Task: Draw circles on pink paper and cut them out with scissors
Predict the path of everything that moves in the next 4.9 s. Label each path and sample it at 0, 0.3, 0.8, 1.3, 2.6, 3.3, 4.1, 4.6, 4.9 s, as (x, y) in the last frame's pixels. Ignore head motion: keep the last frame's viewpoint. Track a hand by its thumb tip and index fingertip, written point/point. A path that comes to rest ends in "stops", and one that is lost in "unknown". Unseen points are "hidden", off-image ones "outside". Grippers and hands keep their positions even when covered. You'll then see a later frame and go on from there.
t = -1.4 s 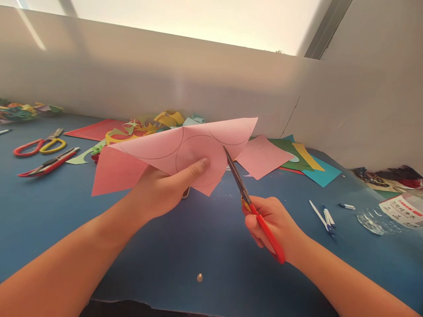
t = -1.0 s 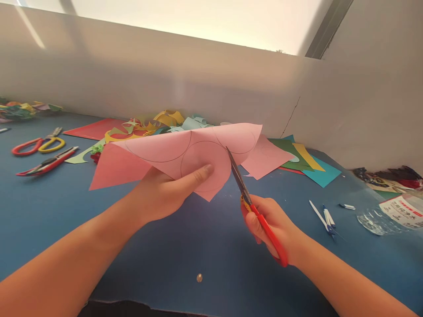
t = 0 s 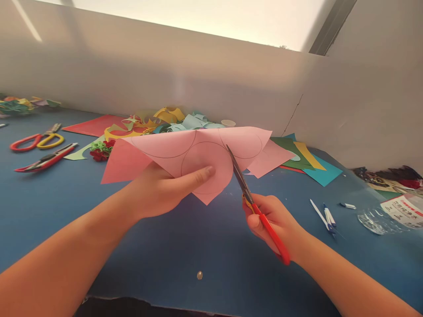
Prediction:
pink paper sheet with drawn circles: (190, 153) (189, 153) (189, 153) (191, 153) (194, 154) (198, 154) (209, 159) (214, 163) (214, 163)
left hand: (223, 167)/(214, 156) (222, 166)/(214, 156) (219, 170)/(210, 157) (216, 169)/(212, 158) (210, 173)/(208, 163) (214, 169)/(213, 156) (219, 179)/(222, 157) (226, 187)/(223, 166) (222, 190)/(223, 166)
right hand: (247, 217)/(259, 222) (245, 215)/(259, 221) (244, 214)/(260, 221) (245, 213)/(263, 221) (253, 213)/(271, 218) (251, 212)/(270, 218) (260, 217)/(260, 227) (255, 218)/(260, 226) (255, 216)/(261, 226)

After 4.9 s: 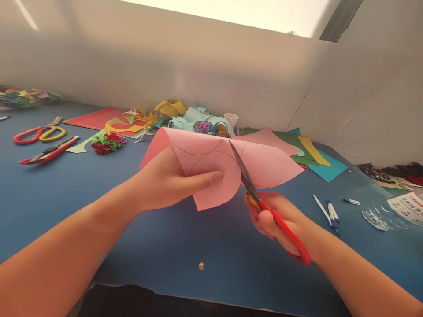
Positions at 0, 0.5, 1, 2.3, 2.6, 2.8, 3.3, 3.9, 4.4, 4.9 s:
pink paper sheet with drawn circles: (217, 156) (215, 157) (216, 160) (202, 130) (225, 149) (219, 134) (235, 153) (238, 160) (239, 164) (240, 165)
scissors with red and yellow handles: (259, 203) (259, 204) (260, 207) (261, 197) (259, 203) (255, 202) (254, 209) (252, 211) stops
left hand: (225, 183)/(226, 158) (223, 179)/(224, 159) (219, 183)/(227, 160) (214, 163)/(187, 92) (209, 169)/(209, 100) (200, 166)/(218, 112) (206, 179)/(224, 118) (210, 190)/(229, 128) (210, 184)/(235, 128) (214, 185)/(233, 131)
right hand: (259, 210)/(264, 220) (259, 217)/(263, 220) (257, 217)/(252, 216) (257, 204)/(261, 219) (261, 208)/(257, 222) (259, 209)/(253, 228) (255, 220)/(258, 231) (246, 219)/(253, 227) (238, 222)/(250, 225) (245, 219)/(249, 225)

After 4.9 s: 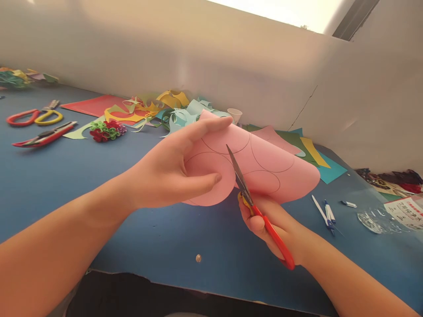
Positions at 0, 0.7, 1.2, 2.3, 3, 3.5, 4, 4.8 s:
left hand: (217, 178)/(242, 123) (212, 175)/(234, 123) (210, 175)/(236, 128) (205, 178)/(238, 131) (207, 181)/(237, 131) unknown
right hand: (249, 214)/(249, 221) (248, 214)/(243, 215) (246, 217)/(251, 220) (250, 222)/(260, 221) (256, 220)/(271, 219) (248, 224)/(271, 218) (244, 226)/(273, 221) (248, 226)/(274, 220)

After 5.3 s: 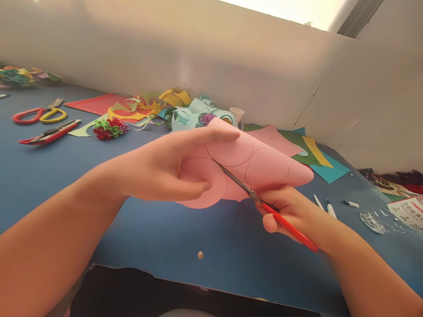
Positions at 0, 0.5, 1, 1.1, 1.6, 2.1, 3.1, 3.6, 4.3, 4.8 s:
pink paper sheet with drawn circles: (243, 163) (239, 165) (235, 166) (234, 166) (232, 166) (232, 167) (234, 171) (233, 171) (212, 167) (260, 148)
scissors with red and yellow handles: (262, 203) (262, 204) (261, 205) (261, 205) (260, 206) (260, 206) (263, 206) (264, 207) (263, 202) (279, 202)
left hand: (204, 188)/(246, 143) (199, 186)/(243, 143) (202, 189)/(234, 144) (202, 190)/(234, 146) (203, 186)/(239, 150) (202, 189)/(240, 152) (197, 196)/(246, 158) (197, 194)/(241, 148) (205, 149)/(236, 130) (243, 140)/(298, 107)
right hand: (255, 224)/(278, 218) (252, 223)/(279, 219) (249, 224)/(276, 225) (247, 222)/(275, 226) (249, 227)/(272, 229) (253, 226)/(273, 230) (254, 228)/(277, 227) (254, 227)/(278, 223) (253, 214)/(267, 221) (284, 219)/(264, 214)

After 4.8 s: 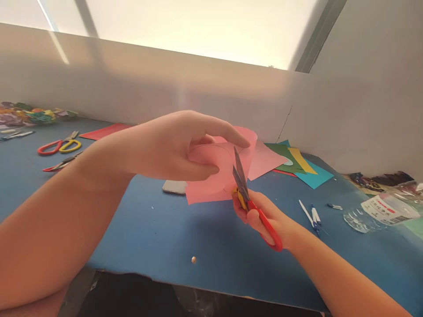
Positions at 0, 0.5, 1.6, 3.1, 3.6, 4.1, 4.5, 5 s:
pink paper sheet with drawn circles: (221, 163) (228, 164) (248, 168) hidden hidden (257, 177) (259, 178) (247, 173)
scissors with red and yellow handles: (249, 202) (250, 199) (242, 196) (242, 196) (242, 197) (244, 199) stops
left hand: (210, 159)/(240, 138) (229, 156)/(229, 105) (223, 167)/(214, 174) unknown
right hand: (246, 212)/(243, 214) (250, 216)/(243, 212) (239, 197)/(234, 209) (232, 198)/(240, 209) (232, 202)/(240, 209) (226, 204)/(246, 209) (227, 207)/(252, 214) (225, 204)/(259, 211)

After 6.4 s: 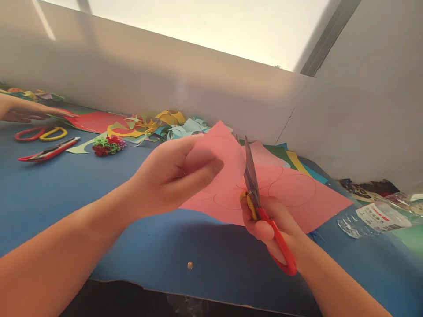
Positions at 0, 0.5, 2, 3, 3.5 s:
left hand: (215, 163)/(198, 176) (212, 164)/(192, 180) (212, 158)/(188, 176) (212, 151)/(178, 175) (210, 151)/(177, 175)
right hand: (263, 219)/(259, 225) (262, 225)/(258, 225) (255, 221)/(258, 228) (245, 220)/(260, 228) (242, 222)/(262, 227)

